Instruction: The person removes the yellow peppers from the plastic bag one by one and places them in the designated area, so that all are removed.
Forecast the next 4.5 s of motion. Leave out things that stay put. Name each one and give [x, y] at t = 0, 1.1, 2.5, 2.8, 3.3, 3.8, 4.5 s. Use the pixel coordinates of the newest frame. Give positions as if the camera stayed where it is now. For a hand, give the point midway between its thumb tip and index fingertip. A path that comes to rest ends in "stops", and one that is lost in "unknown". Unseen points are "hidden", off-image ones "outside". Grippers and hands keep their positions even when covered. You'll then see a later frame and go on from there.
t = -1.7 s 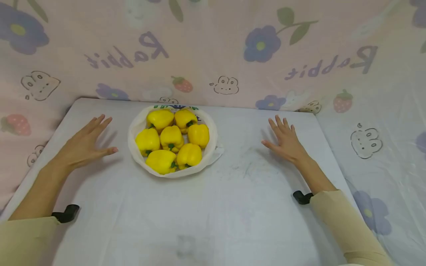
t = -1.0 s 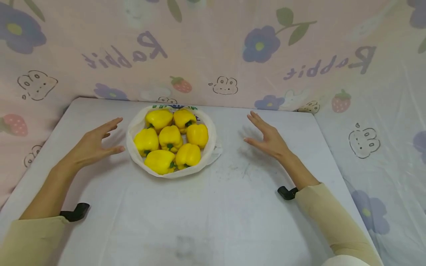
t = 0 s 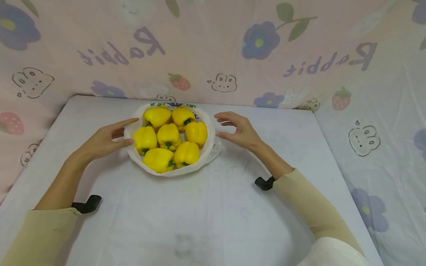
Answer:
yellow bell pepper: [196, 134] [195, 133] [200, 124] [204, 119] [216, 113] [232, 108] [239, 107]
right hand: [217, 126] [198, 130] [203, 122] [206, 117] [219, 111] [235, 107] [242, 105]

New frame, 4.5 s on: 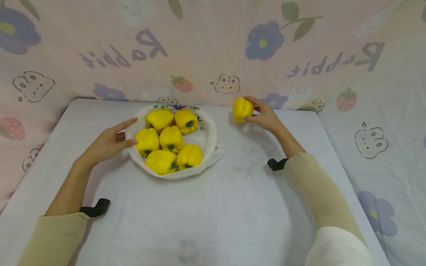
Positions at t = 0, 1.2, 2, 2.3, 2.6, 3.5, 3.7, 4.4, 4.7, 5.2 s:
right hand: [246, 107] [252, 107] [247, 105] [239, 109] [231, 114] [207, 136] [201, 138] [189, 150] [186, 153] [186, 153]

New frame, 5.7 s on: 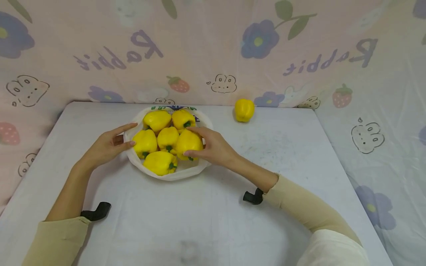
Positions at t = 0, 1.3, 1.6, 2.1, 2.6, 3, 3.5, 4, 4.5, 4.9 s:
yellow bell pepper: [189, 145] [220, 119] [230, 115] [244, 109] [251, 105] [257, 102] [263, 102] [265, 106] [263, 110] [262, 112]
right hand: [187, 142] [220, 116] [230, 112] [245, 106] [253, 101] [259, 98] [267, 99] [268, 100] [267, 105] [267, 106]

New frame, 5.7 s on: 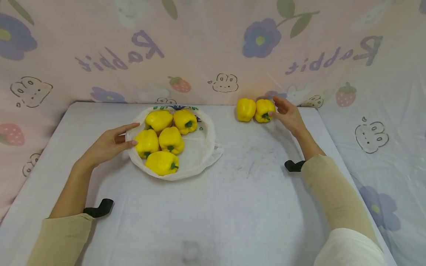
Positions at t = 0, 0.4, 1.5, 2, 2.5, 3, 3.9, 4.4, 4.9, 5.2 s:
right hand: [274, 104] [276, 99] [236, 99] [215, 101] [199, 106] [188, 110] [183, 116] [184, 120] [185, 117] [190, 112]

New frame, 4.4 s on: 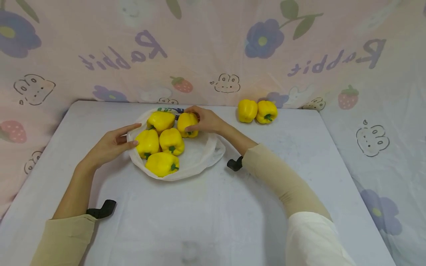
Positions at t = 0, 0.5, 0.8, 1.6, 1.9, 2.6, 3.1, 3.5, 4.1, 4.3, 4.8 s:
yellow bell pepper: [188, 125] [189, 121] [193, 117] [215, 107] [222, 104] [251, 98] [269, 93] [279, 94] [287, 100] [289, 102] [290, 109]
right hand: [185, 120] [187, 117] [192, 112] [215, 101] [223, 99] [253, 92] [271, 86] [283, 86] [291, 92] [293, 95] [293, 103]

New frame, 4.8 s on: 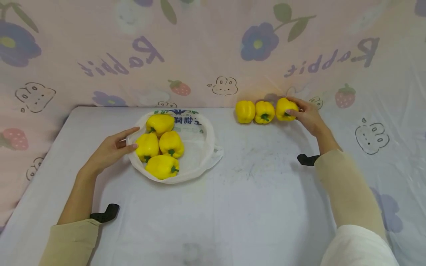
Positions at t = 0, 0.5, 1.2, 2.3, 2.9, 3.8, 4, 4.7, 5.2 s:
right hand: [290, 103] [287, 108] [288, 107] [289, 97] [268, 103] [231, 115] [222, 119] [195, 129] [182, 131]

